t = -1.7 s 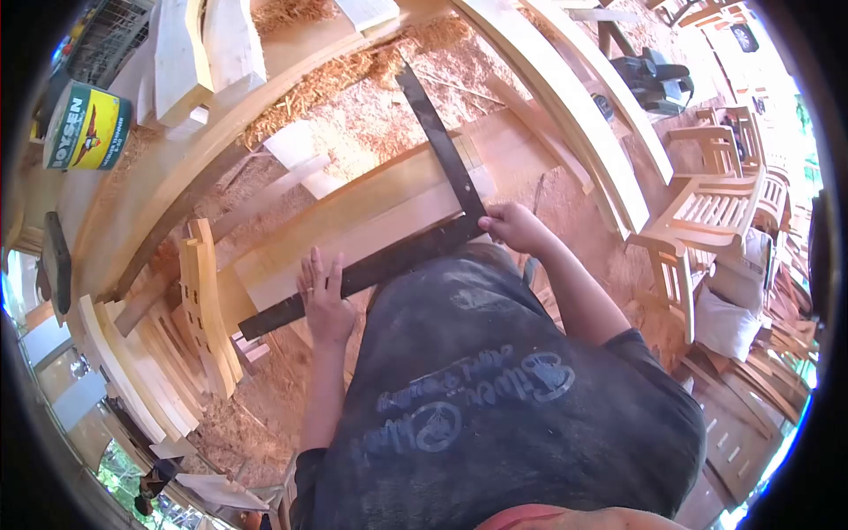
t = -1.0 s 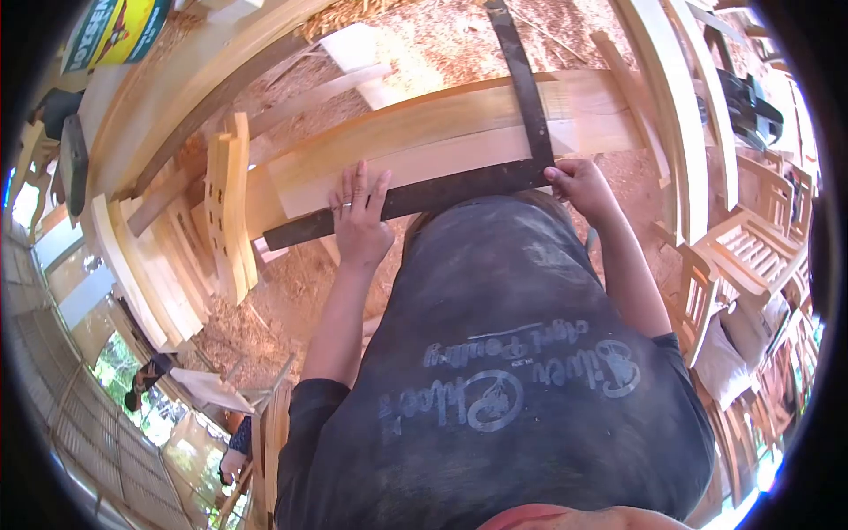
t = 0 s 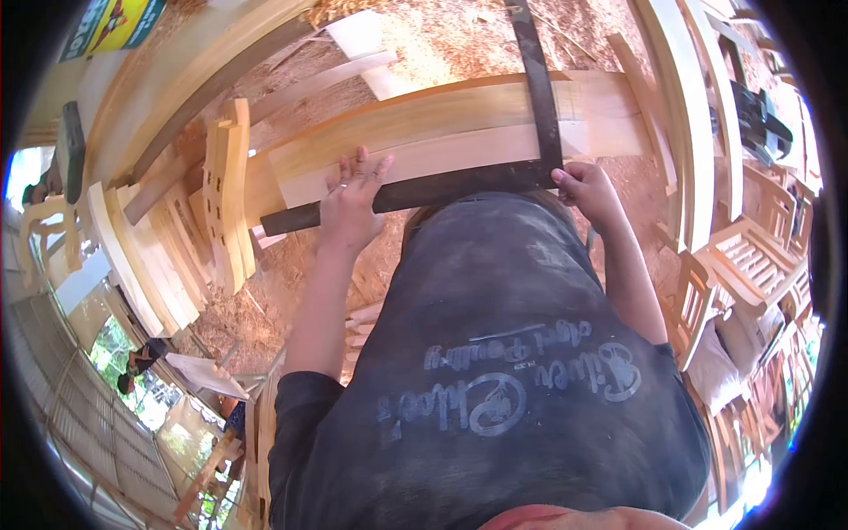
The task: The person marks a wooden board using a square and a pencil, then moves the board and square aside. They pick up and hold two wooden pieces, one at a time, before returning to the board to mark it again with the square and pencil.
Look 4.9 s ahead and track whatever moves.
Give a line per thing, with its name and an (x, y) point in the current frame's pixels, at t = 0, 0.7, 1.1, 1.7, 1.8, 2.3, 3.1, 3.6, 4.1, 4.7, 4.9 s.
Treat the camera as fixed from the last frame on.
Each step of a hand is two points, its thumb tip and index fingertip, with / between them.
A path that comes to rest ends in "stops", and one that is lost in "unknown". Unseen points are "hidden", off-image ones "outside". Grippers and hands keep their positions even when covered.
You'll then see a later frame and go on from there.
black metal carpenter's square: (490, 178) (497, 180) (498, 178) (490, 178) (491, 178) (493, 175) (493, 175) (500, 175) (505, 176) stops
left hand: (374, 213)/(388, 156) (373, 216)/(389, 156) (376, 213)/(390, 155) (375, 209)/(400, 156) (378, 209)/(402, 156) (389, 206)/(407, 154) (399, 196)/(447, 173) (405, 208)/(447, 174) stops
right hand: (552, 171)/(558, 189) (552, 173)/(549, 174) (551, 171)/(549, 170) (552, 168)/(547, 167) (553, 168)/(547, 168) (552, 169)/(549, 168) (552, 171)/(546, 168) (554, 173)/(548, 173) (554, 174)/(553, 182) (554, 174)/(549, 176) (556, 174)/(550, 174)

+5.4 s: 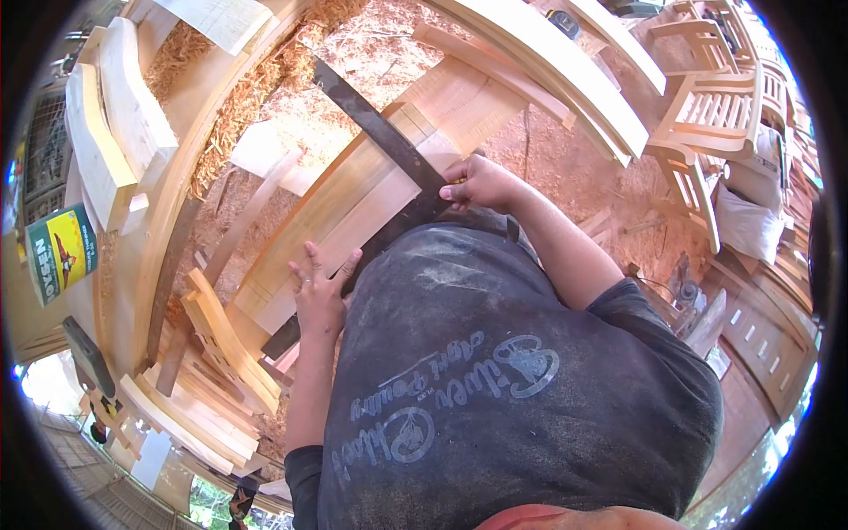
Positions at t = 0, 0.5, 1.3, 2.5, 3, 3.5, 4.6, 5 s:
short yellow pencil: (458, 180) (458, 181) (394, 116) hidden hidden hidden hidden hidden
left hand: (355, 290)/(357, 249) (352, 290)/(357, 250) (349, 277)/(359, 249) (330, 276)/(358, 251) (355, 286)/(355, 248) stops
right hand: (441, 193)/(438, 195) (440, 193)/(440, 196) (415, 131)/(409, 122) (476, 201)/(468, 193) (435, 189)/(436, 196) (442, 180)/(444, 182) stops

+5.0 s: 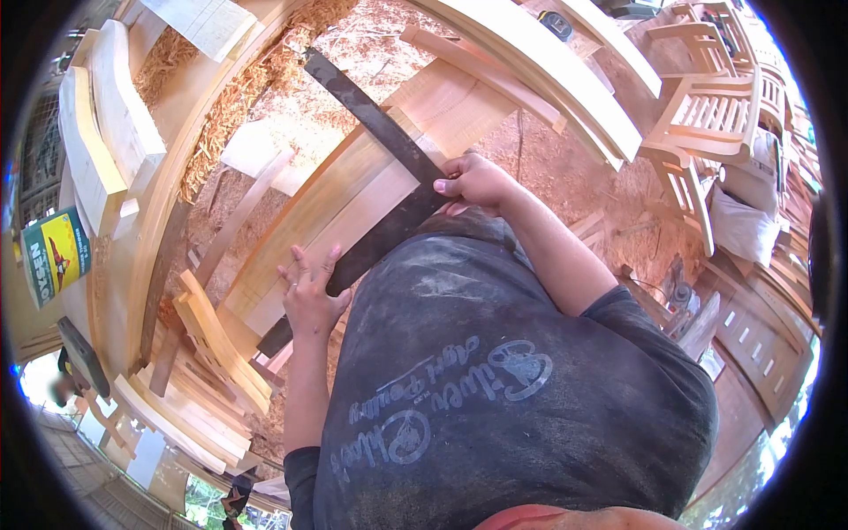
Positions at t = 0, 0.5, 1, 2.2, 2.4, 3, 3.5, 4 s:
short yellow pencil: hidden hidden hidden (453, 179) (452, 178) (454, 177) (403, 110) hidden
left hand: (347, 291)/(336, 244) (346, 289)/(338, 247) (347, 294)/(346, 253) (313, 283)/(343, 253) (313, 283)/(343, 251) (324, 286)/(344, 251) (321, 278)/(344, 251) (317, 279)/(345, 253)
right hand: (434, 185)/(435, 183) (432, 184)/(437, 185) (432, 186)/(431, 186) (432, 187)/(438, 192) (434, 187)/(440, 191) (436, 188)/(441, 190) (426, 125)/(416, 114) (463, 181)/(447, 167)

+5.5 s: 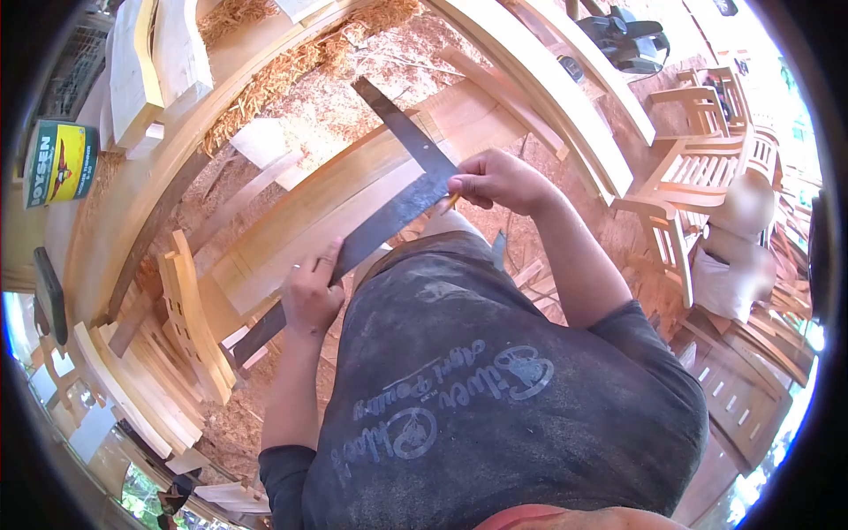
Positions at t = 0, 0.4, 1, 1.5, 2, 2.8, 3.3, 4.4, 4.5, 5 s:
black metal carpenter's square: (404, 208) (313, 215) (206, 483) (317, 496) (275, 407) (311, 352) (315, 309) (317, 272) stops
short yellow pencil: (450, 203) (465, 140) (375, 111) (375, 171) (376, 223) (429, 168) (446, 169) (450, 137) (448, 133) (443, 136)
left hand: (332, 276)/(339, 238) (284, 302)/(268, 289) (280, 464)/(285, 456) outside/(298, 502) (269, 394)/(283, 369) (303, 329)/(313, 325) (309, 289)/(321, 286) (304, 258)/(315, 251) (300, 260)/(313, 252) (299, 259)/(305, 255)
right hand: (448, 185)/(466, 199) (474, 138)/(486, 134) (398, 104)/(387, 112) (396, 293)/(339, 281) (423, 242)/(384, 234) (471, 199)/(439, 181) (485, 220)/(450, 182) (473, 193)/(446, 145) stops

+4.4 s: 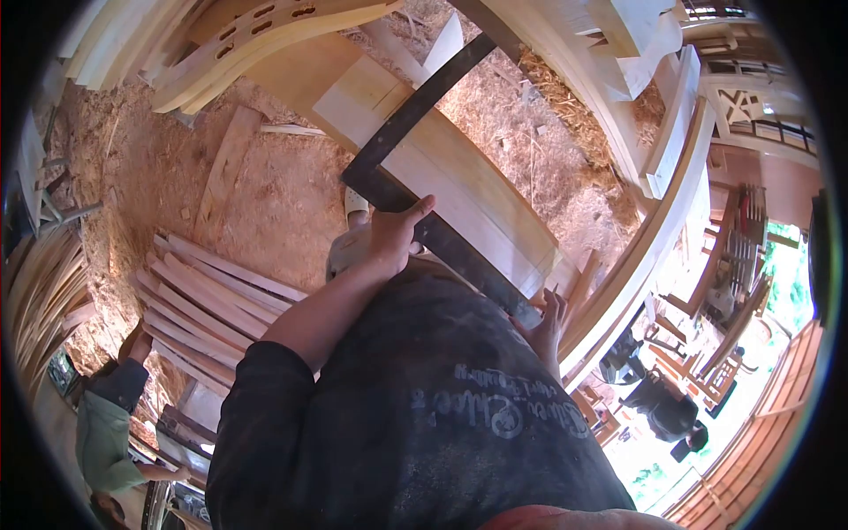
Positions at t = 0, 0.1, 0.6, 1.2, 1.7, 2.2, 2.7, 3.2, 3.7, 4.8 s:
short yellow pencil: (554, 290) (557, 289) (553, 285) (547, 283) (505, 238) (443, 180) (367, 116) hidden hidden (476, 196)
right hand: (512, 319)/(547, 289) (515, 317)/(548, 287) (513, 315)/(545, 286) (512, 313)/(541, 282) (517, 310)/(541, 281) (482, 141)/(473, 131) (354, 129)/(360, 130) (357, 135)/(350, 132) (354, 125)/(362, 123) (454, 212)/(468, 179)

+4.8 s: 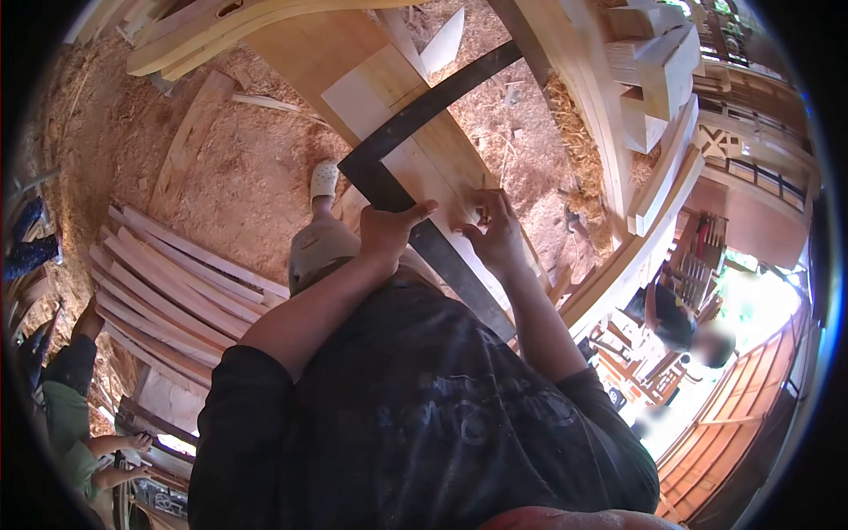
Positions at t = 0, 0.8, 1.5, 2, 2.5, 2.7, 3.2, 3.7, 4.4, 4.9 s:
short yellow pencil: (480, 216) (482, 209) (482, 210) (481, 210) (482, 210) (477, 174) (376, 97) hidden hidden (466, 224)
left hand: (434, 203)/(419, 209) (428, 203)/(410, 202) (430, 197)/(417, 189) (431, 203)/(414, 187) (428, 203)/(416, 189) (429, 205)/(420, 198) (429, 199)/(419, 200) (430, 202)/(422, 201) (425, 197)/(415, 194) (444, 230)/(441, 226)
right hand: (455, 229)/(474, 197) (456, 227)/(474, 194) (455, 226)/(474, 196) (454, 225)/(472, 195) (456, 227)/(472, 194) (459, 176)/(461, 156) (367, 107)/(369, 107) (358, 130)/(357, 123) (344, 141)/(343, 138) (440, 254)/(453, 231)

